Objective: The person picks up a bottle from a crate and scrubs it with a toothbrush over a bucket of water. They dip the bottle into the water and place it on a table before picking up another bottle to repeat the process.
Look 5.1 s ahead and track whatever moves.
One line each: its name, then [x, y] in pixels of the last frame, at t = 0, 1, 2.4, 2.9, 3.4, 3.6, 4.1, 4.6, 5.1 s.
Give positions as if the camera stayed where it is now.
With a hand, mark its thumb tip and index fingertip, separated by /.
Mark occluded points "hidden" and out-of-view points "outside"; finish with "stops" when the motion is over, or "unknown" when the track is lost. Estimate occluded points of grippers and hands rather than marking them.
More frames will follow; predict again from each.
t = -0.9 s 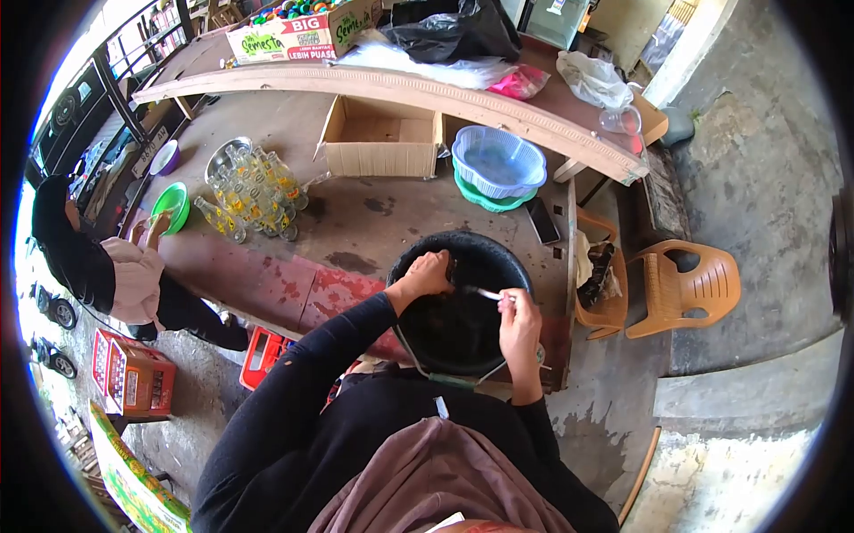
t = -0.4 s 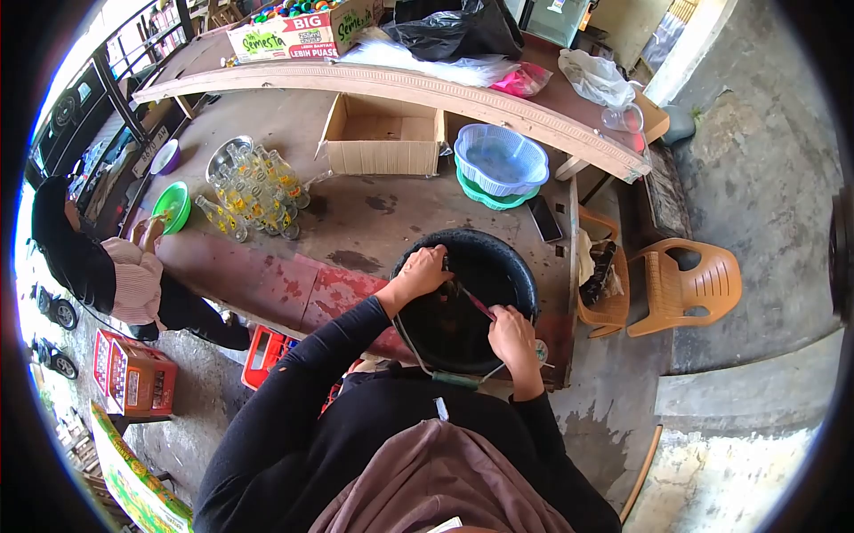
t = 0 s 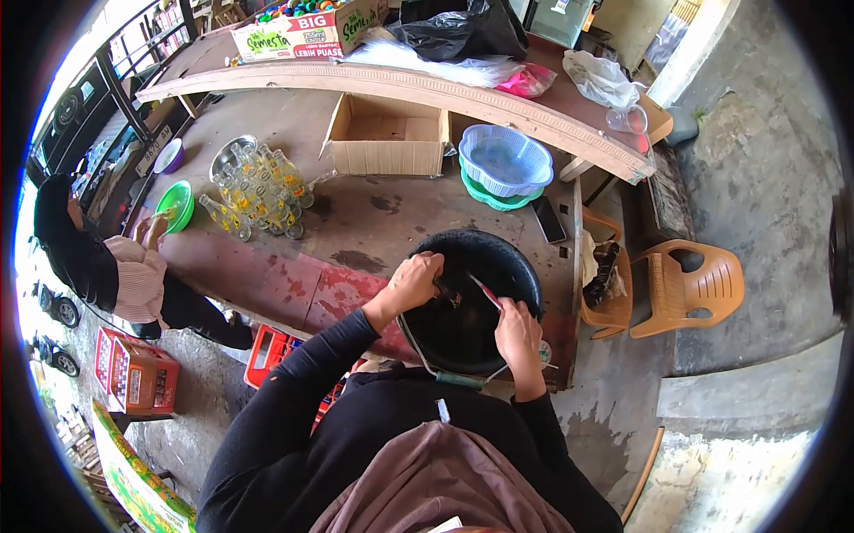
pink and white toothbrush: [490, 294] [483, 301] [459, 290] [459, 293] [454, 294] [475, 297] [476, 290] [469, 293] [446, 298]
clear glass bottle with yellow label: [444, 286] [445, 285] [425, 287] [429, 284] [421, 280] [423, 280] [432, 278] stops
left hand: [437, 287]/[437, 267] [441, 286]/[439, 271] [399, 300]/[407, 294] [419, 293]/[407, 279] [419, 279]/[414, 265] [421, 280]/[410, 266] [416, 264]/[398, 270] [412, 284]/[414, 278] [409, 282]/[415, 279]
right hand: [505, 308]/[505, 299] [497, 322]/[495, 309] [481, 312]/[474, 298] [482, 324]/[475, 306] [474, 322]/[471, 311] [488, 317]/[486, 306] [491, 317]/[491, 305] [485, 320]/[480, 305] [465, 325]/[460, 310]

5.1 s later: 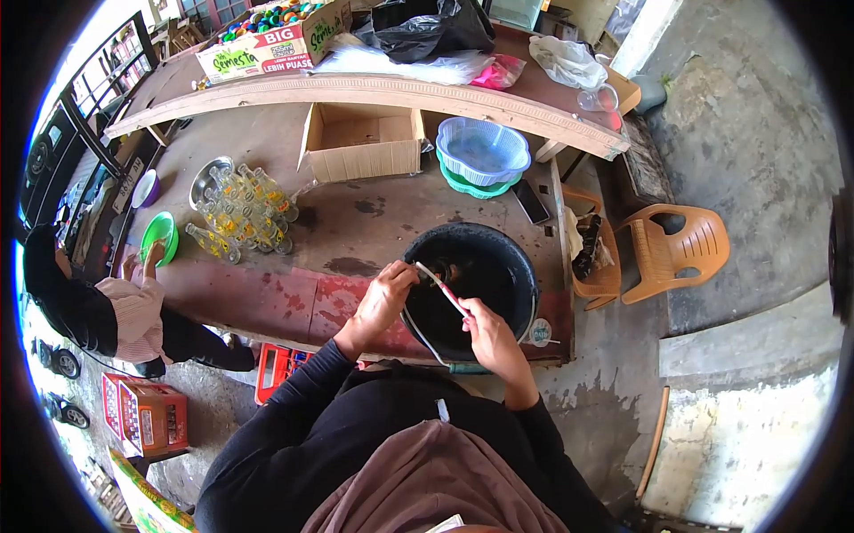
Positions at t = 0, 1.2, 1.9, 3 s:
pink and white toothbrush: [447, 292] [459, 293] [470, 289] [470, 284]
left hand: [409, 281]/[414, 277] [427, 276]/[415, 266] [415, 269]/[414, 262] [418, 271]/[414, 257]
right hand: [469, 315]/[463, 301] [473, 319]/[470, 305] [485, 312]/[484, 300] [481, 308]/[480, 298]

